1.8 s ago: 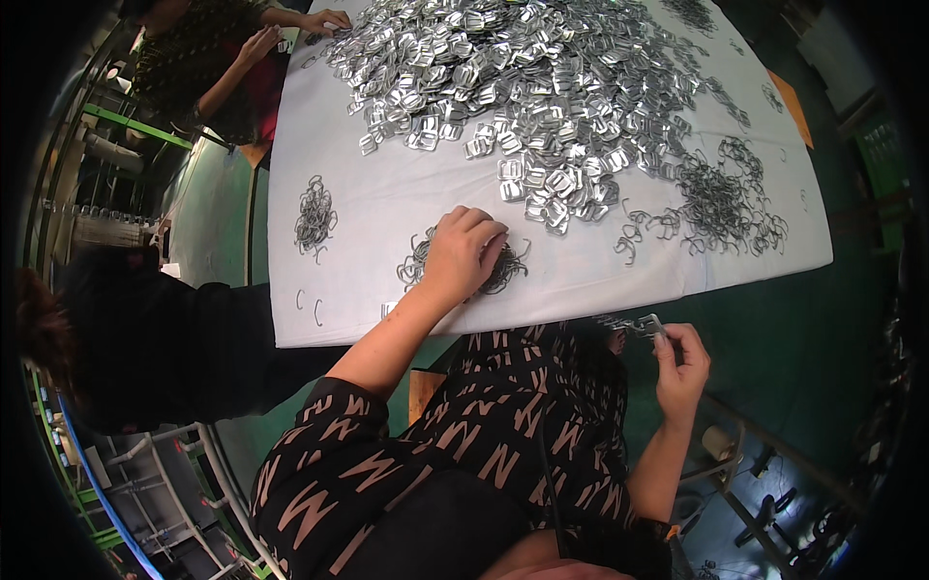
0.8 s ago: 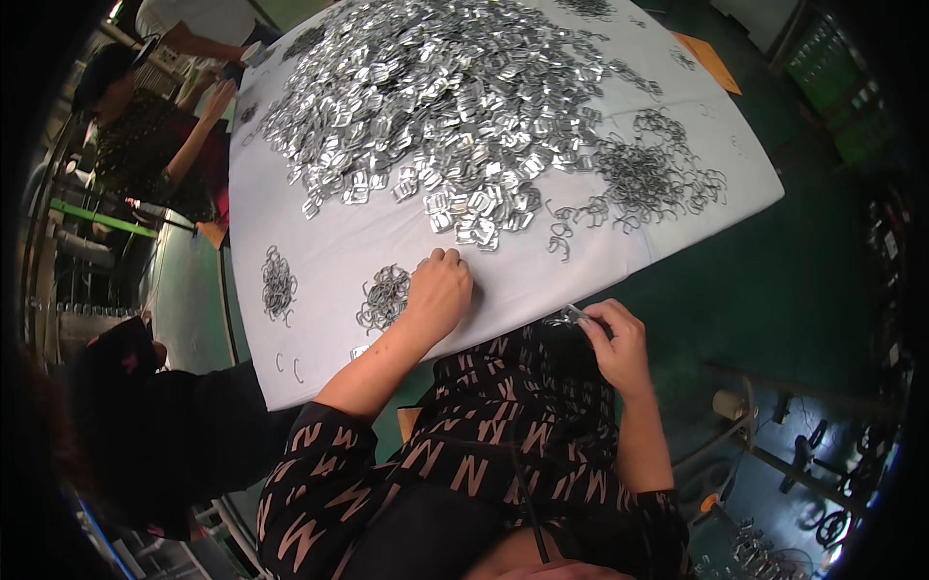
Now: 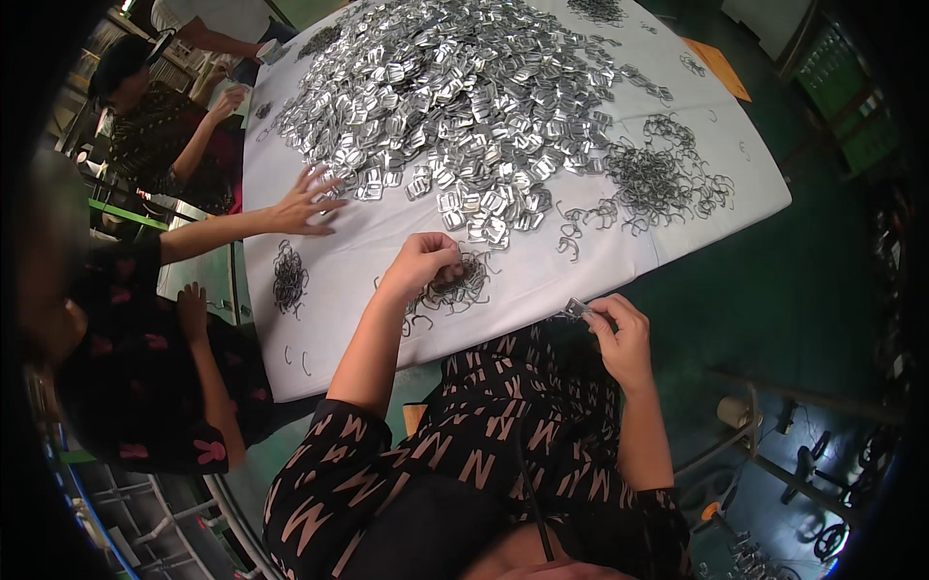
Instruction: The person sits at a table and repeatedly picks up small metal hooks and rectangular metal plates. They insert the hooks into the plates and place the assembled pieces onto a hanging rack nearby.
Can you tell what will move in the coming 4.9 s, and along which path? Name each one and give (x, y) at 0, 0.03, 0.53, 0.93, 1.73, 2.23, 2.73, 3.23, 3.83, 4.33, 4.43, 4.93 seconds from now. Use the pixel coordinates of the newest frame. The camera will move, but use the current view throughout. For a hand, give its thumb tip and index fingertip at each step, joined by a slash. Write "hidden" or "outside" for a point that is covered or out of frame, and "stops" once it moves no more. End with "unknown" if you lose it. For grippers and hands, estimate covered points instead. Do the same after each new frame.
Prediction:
chain of metal plates and hooks: (573, 310) (573, 310) (568, 312) (586, 307) (581, 320) (584, 308) (593, 322) (594, 310) (606, 302) (575, 312) stops
slotted metal plate: hidden hidden hidden hidden (537, 201) (598, 270) (599, 302) hidden hidden hidden hidden hidden
small wire hook: (467, 252) (470, 253) (562, 294) hidden hidden hidden hidden hidden hidden hidden hidden hidden
small wire hook: hidden hidden hidden hidden hidden hidden hidden hidden hidden (534, 291) (557, 297) hidden
left hand: (459, 253)/(458, 255) (458, 254)/(457, 257) (548, 309)/(547, 300) (570, 312)/(570, 301) (569, 324)/(569, 316) (577, 313)/(575, 305) (593, 328)/(588, 316) (494, 282)/(498, 270) (479, 269)/(479, 266) (526, 278)/(526, 276) (546, 297)/(546, 296) (565, 306)/(563, 304)
right hand: (588, 315)/(591, 311) (588, 314)/(591, 311) (585, 315)/(588, 310) (594, 313)/(598, 309) (536, 207)/(539, 193) (599, 270)/(605, 250) (603, 310)/(606, 301) (609, 318)/(616, 313) (617, 309)/(620, 303) (585, 316)/(589, 311) (580, 316)/(584, 311) (576, 320)/(581, 317)

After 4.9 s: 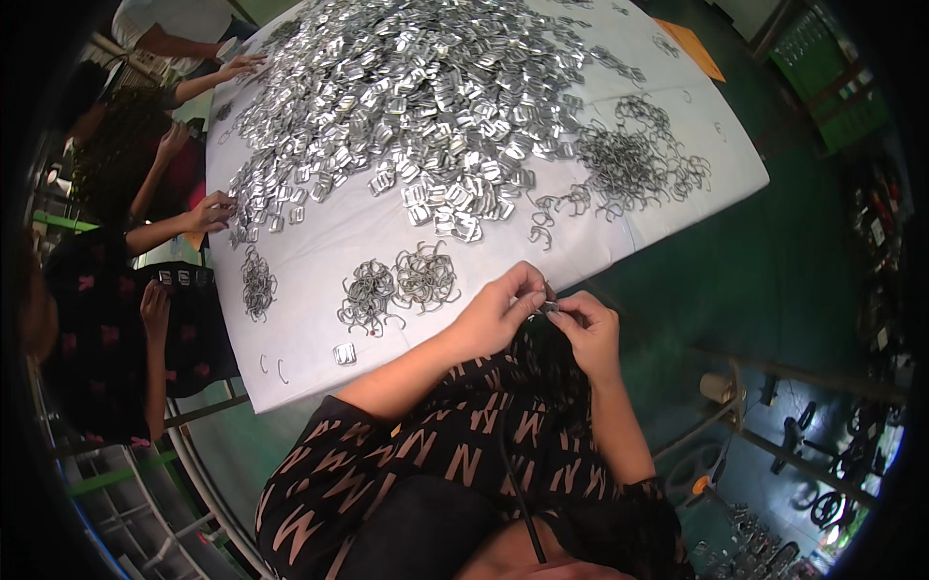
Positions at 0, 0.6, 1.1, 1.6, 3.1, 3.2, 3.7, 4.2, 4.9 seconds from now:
chain of metal plates and hooks: (549, 307) (555, 318) (565, 317) (562, 311) (576, 305) (573, 303) (576, 301) (589, 296) (587, 303)
slotted metal plate: hidden (524, 190) (574, 303) (569, 301) hidden hidden hidden hidden hidden
left hand: (540, 299)/(538, 297) (545, 320)/(542, 312) (552, 317)/(553, 304) (552, 309)/(546, 300) (421, 262)/(418, 260) (423, 262)/(417, 259) (416, 255)/(410, 253) (399, 248)/(396, 244) (564, 315)/(566, 305)
right hand: (552, 312)/(557, 308) (524, 204)/(525, 192) (577, 288)/(574, 258) (565, 310)/(570, 272) (602, 314)/(607, 292) (599, 314)/(604, 292) (599, 308)/(604, 287) (607, 304)/(613, 284) (591, 314)/(612, 279)

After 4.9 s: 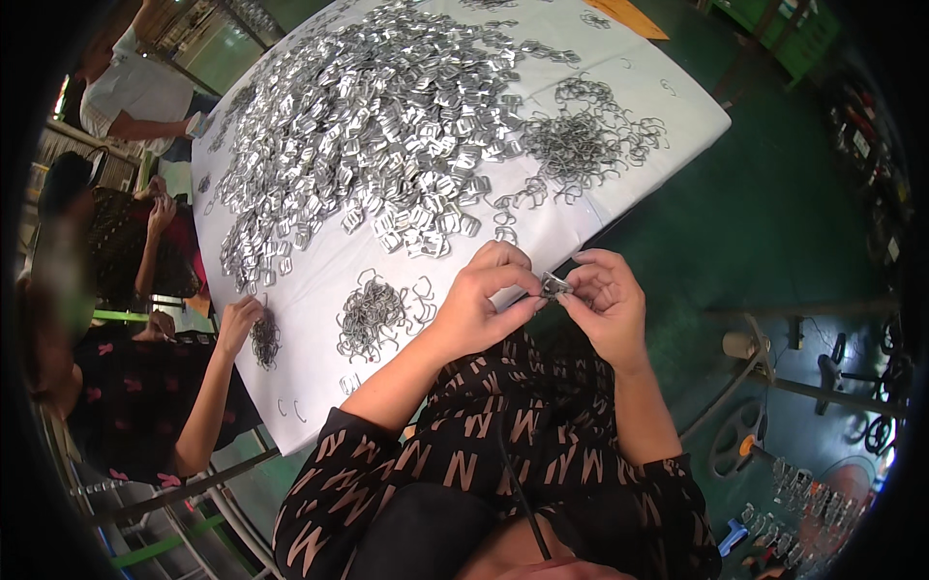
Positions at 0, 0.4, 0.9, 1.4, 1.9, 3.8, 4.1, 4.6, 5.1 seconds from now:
chain of metal plates and hooks: (553, 287) (564, 290) (685, 346) (838, 476) hidden hidden hidden hidden hidden
left hand: (532, 303)/(531, 293) (562, 295)/(559, 287) (537, 260)/(537, 251) (507, 253)/(507, 248) (507, 254)/(505, 249) (503, 309)/(507, 300) (472, 278)/(467, 264) (545, 235)/(542, 203) (445, 295)/(445, 284)
right hand: (561, 297)/(573, 258) (567, 301)/(586, 263) (704, 331)/(726, 325) unknown

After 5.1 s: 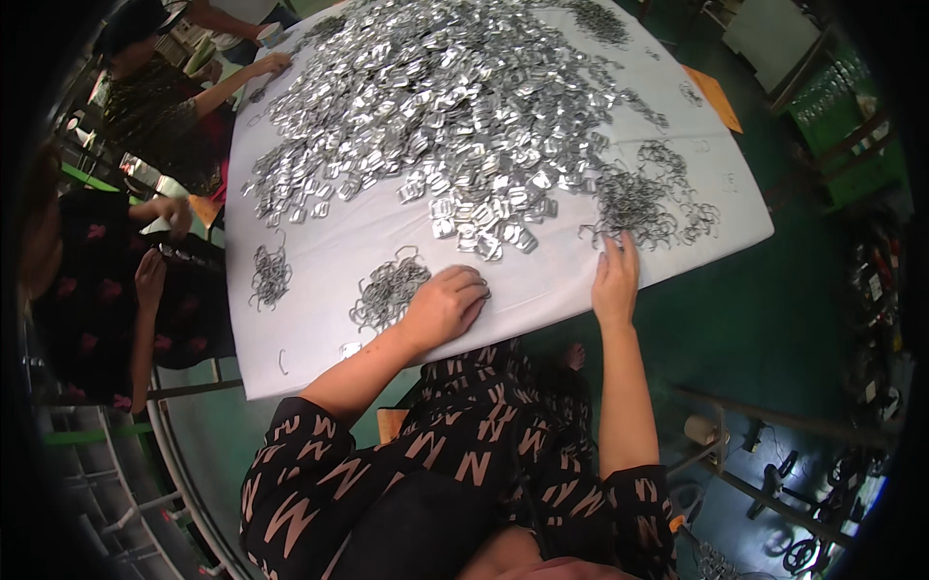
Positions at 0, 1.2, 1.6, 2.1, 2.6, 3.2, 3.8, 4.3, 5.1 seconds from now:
second chain of metal plates and hooks: hidden (530, 244) (499, 269) (481, 277) (467, 272) (496, 252) (520, 229) (510, 238) (485, 254)
left hand: (481, 299)/(485, 288) (464, 294)/(463, 291) (483, 282)/(482, 277) (469, 275)/(469, 268) (458, 276)/(459, 271) (481, 278)/(486, 262) (432, 294)/(431, 292) (437, 287)/(432, 284) (470, 257)/(464, 250)
right hand: (602, 256)/(608, 235) (529, 251)/(540, 238) (501, 278)/(507, 245) (490, 286)/(492, 253) (494, 251)/(500, 240) (503, 252)/(499, 239) (527, 238)/(527, 206) (513, 252)/(529, 199) (493, 263)/(502, 209)

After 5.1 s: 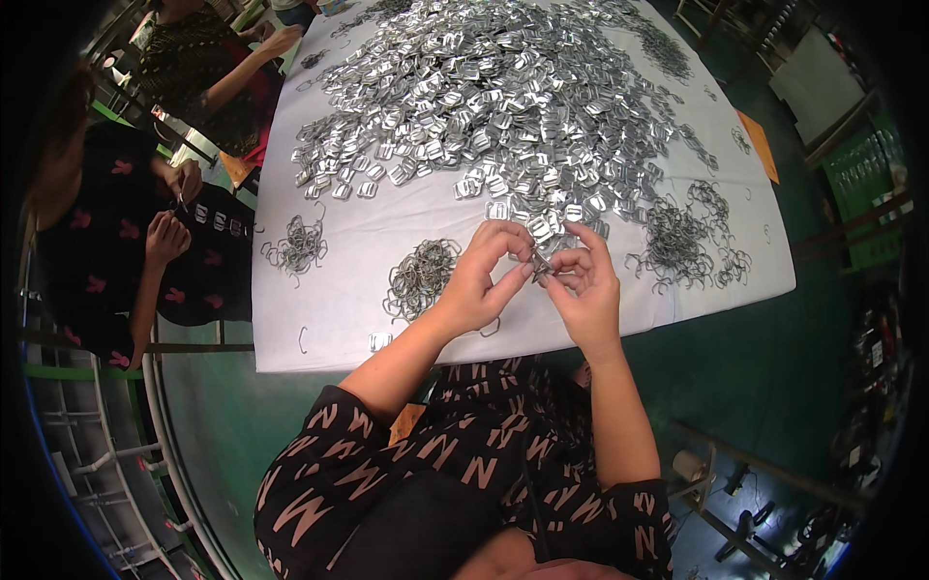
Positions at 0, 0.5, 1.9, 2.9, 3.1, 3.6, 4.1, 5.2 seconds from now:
second chain of metal plates and hooks: (541, 267) (534, 255) (644, 384) (600, 377) (599, 376) (597, 375) (585, 371) (599, 379)
left hand: (527, 268)/(523, 260) (514, 248)/(512, 242) (604, 255)/(589, 212) (463, 280)/(459, 282) (428, 273)/(431, 276) (460, 301)/(458, 297) (569, 366)/(572, 360) (588, 374)/(591, 366)
right hand: (546, 277)/(565, 226) (555, 276)/(562, 253) (668, 386)/(664, 383) (616, 379)/(612, 375) (616, 379)/(612, 376) (610, 379)/(607, 376) (594, 383)/(595, 374) (614, 258)/(623, 251)

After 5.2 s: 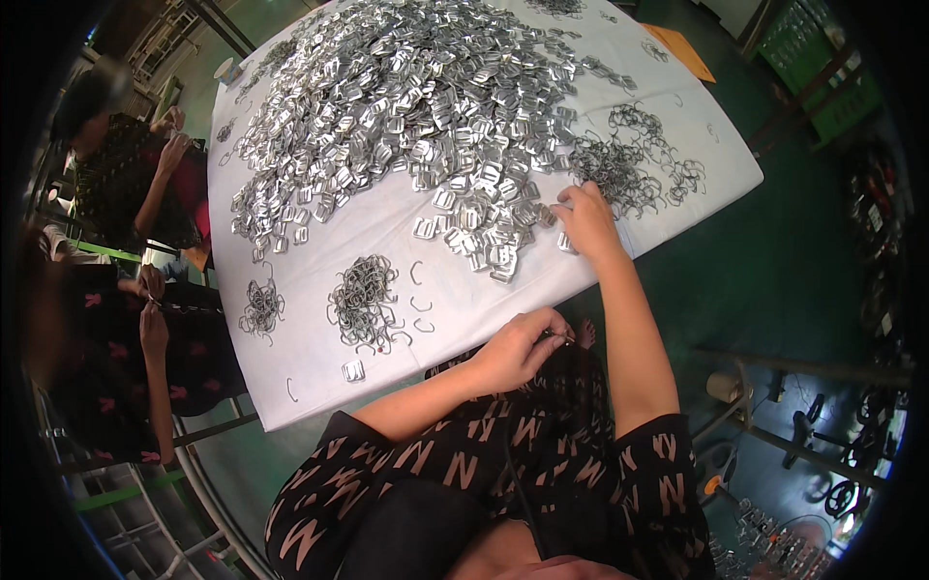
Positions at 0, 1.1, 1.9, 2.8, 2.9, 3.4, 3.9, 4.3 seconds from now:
second chain of metal plates and hooks: (568, 342) (565, 312) (572, 318) (553, 324) (555, 327) (551, 332) (559, 313) (562, 316)
slotted metal plate: (553, 213) (564, 301) hidden hidden hidden hidden hidden hidden
slotted metal plate: hidden hidden hidden hidden hidden (511, 267) (559, 297) (568, 310)
left hand: (554, 341)/(554, 332) (560, 322)/(553, 316) (437, 271)/(434, 268) (536, 336)/(533, 330) (542, 329)/(537, 324) (540, 338)/(537, 332) (548, 329)/(542, 318) (544, 325)/(533, 315)
right hand: (554, 215)/(561, 204) (574, 311)/(576, 304) (596, 318)/(596, 314) (559, 328)/(560, 324) (559, 328)/(560, 326) (523, 277)/(521, 258) (568, 302)/(565, 298) (580, 317)/(576, 312)

